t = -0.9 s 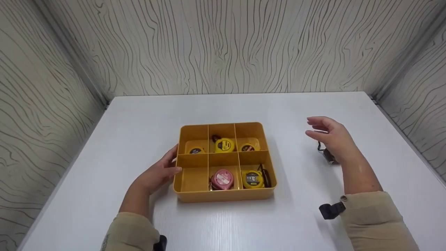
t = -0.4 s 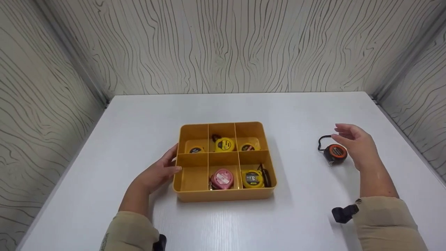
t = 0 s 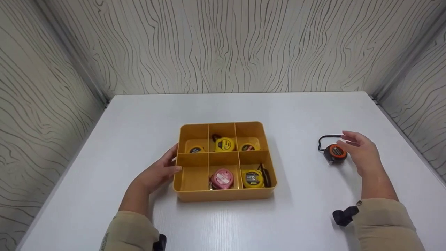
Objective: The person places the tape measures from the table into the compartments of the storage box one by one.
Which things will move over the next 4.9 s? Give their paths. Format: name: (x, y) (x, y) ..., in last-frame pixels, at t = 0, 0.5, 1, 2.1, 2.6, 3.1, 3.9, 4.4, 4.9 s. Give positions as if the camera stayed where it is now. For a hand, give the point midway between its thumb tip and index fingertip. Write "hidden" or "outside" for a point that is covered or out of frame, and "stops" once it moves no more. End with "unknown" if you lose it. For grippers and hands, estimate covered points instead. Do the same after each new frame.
black and orange tape measure: (336, 153) (336, 153) (335, 153) (336, 152) (335, 148) (333, 132) (318, 111) (295, 105) (265, 107)
right hand: (344, 141) (341, 151) (338, 155) (341, 159) (340, 155) (338, 137) (322, 118) (299, 111) (270, 114)

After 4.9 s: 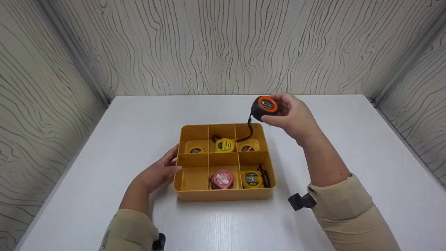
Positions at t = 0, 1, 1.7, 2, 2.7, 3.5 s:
black and orange tape measure: (265, 108) (216, 128) (204, 149) (200, 156) (195, 163) (196, 169)
right hand: (270, 115) (221, 135) (209, 157) (205, 163) (200, 169) (202, 174)

